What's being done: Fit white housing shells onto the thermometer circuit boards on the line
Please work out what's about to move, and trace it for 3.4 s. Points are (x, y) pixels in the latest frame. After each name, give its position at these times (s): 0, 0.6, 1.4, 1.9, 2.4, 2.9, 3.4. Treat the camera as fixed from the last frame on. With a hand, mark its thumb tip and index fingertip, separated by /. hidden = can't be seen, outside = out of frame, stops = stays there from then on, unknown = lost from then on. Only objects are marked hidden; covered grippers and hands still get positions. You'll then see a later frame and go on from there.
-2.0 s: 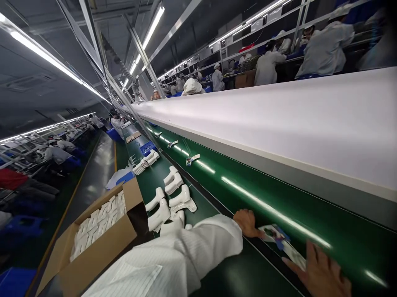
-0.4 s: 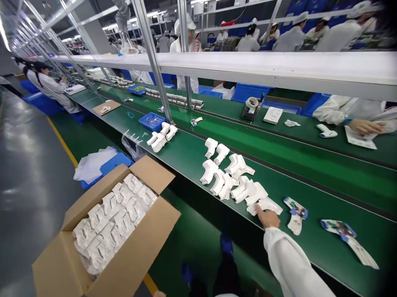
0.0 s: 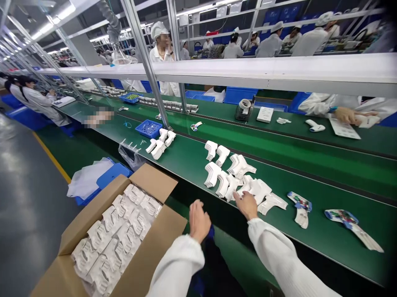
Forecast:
stack of white housing shells: (212, 173) (202, 169) (169, 154) (169, 154) (169, 154) (165, 151) (165, 151)
stack of white housing shells: (223, 184) (219, 182) (192, 167) stops
white housing shell: (232, 186) (232, 182) (205, 166) (188, 140) (209, 169) (209, 170) (200, 178)
left hand: (203, 215)/(203, 205) (199, 176)/(196, 173) (168, 160)/(165, 158) (167, 163)/(165, 158) (169, 161)/(165, 156) (177, 158)/(173, 153) (190, 162)/(191, 164)
right hand: (235, 193)/(242, 194) (217, 187)/(226, 190) (195, 167)/(201, 172) (182, 144)/(187, 144) (202, 169)/(205, 174) (202, 169)/(209, 170) (194, 175)/(196, 179)

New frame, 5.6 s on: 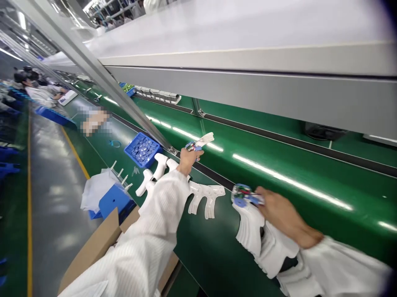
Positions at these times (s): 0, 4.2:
white housing shell: (212, 196) (201, 189)
thermometer circuit board assembly: (198, 144) (166, 184)
thermometer circuit board assembly: (247, 196) (205, 238)
left hand: (202, 147)/(199, 149) (177, 192)/(168, 187)
right hand: (256, 202)/(255, 201) (203, 203)/(211, 200)

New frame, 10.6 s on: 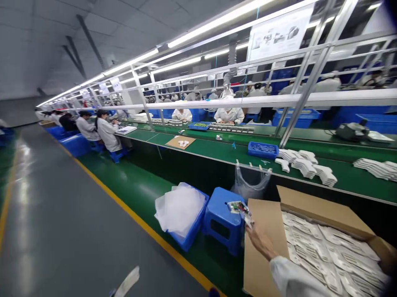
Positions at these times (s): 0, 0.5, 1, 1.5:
thermometer circuit board assembly: hidden (198, 178) (213, 149) (217, 144)
thermometer circuit board assembly: (239, 210) (235, 153) (230, 150) (230, 150)
right hand: (246, 223)/(250, 227) (233, 154)/(236, 153) (237, 190)/(237, 192) (245, 204)/(245, 202)

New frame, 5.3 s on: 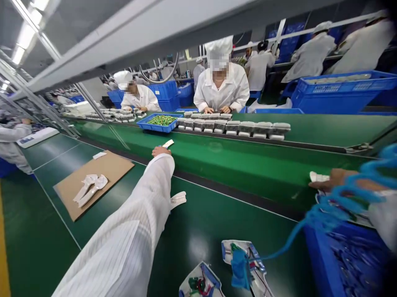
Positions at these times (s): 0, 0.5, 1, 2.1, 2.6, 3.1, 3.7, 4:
thermometer circuit board assembly: hidden (195, 188) (189, 196) stops
thermometer circuit board assembly: hidden (253, 209) (252, 208) (252, 208) (251, 205) (256, 220) outside outside

